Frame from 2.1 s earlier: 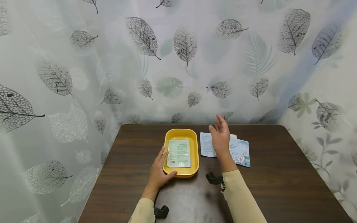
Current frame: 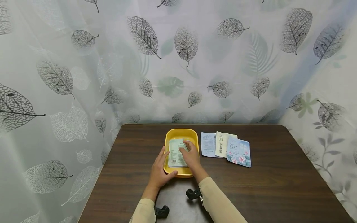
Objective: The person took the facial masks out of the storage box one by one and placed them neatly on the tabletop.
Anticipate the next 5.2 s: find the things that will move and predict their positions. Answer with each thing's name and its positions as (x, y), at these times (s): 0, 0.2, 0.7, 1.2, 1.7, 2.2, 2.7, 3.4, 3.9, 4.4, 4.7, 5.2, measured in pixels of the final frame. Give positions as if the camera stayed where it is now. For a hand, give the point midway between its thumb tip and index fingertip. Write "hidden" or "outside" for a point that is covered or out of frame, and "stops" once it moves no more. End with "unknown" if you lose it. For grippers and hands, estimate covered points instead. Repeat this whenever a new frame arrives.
pale green facial mask packet: (178, 152) (178, 152) (176, 151) (176, 150) (176, 149) (179, 147) (182, 144) (191, 135) (206, 135) (215, 144) (214, 154) (215, 161)
right hand: (183, 144) (183, 143) (179, 146) (179, 146) (180, 145) (183, 143) (187, 139) (197, 130) (214, 129) (224, 138) (222, 148) (222, 158)

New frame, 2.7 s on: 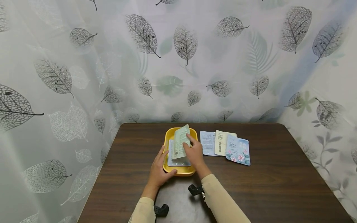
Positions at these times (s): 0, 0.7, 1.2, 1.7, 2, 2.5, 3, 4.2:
pale green facial mask packet: (181, 142) (190, 134) (206, 134) (214, 143) (214, 153) (215, 160) stops
right hand: (186, 138) (197, 129) (213, 128) (223, 137) (221, 147) (222, 157) (220, 160) (219, 160)

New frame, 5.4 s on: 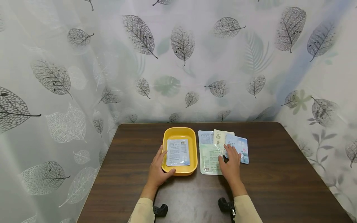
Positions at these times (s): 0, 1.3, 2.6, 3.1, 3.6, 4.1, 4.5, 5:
light blue facial mask packet with barcode: (178, 152) (178, 152) (177, 152) (176, 150) (175, 150) (175, 153) (176, 151) (183, 143)
right hand: (224, 151) (193, 130) (181, 146) (183, 143) (181, 144) (179, 145) (181, 143) (186, 136)

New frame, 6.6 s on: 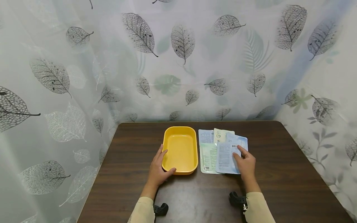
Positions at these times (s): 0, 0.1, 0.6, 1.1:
right hand: (237, 149) (239, 151) (242, 157) unknown

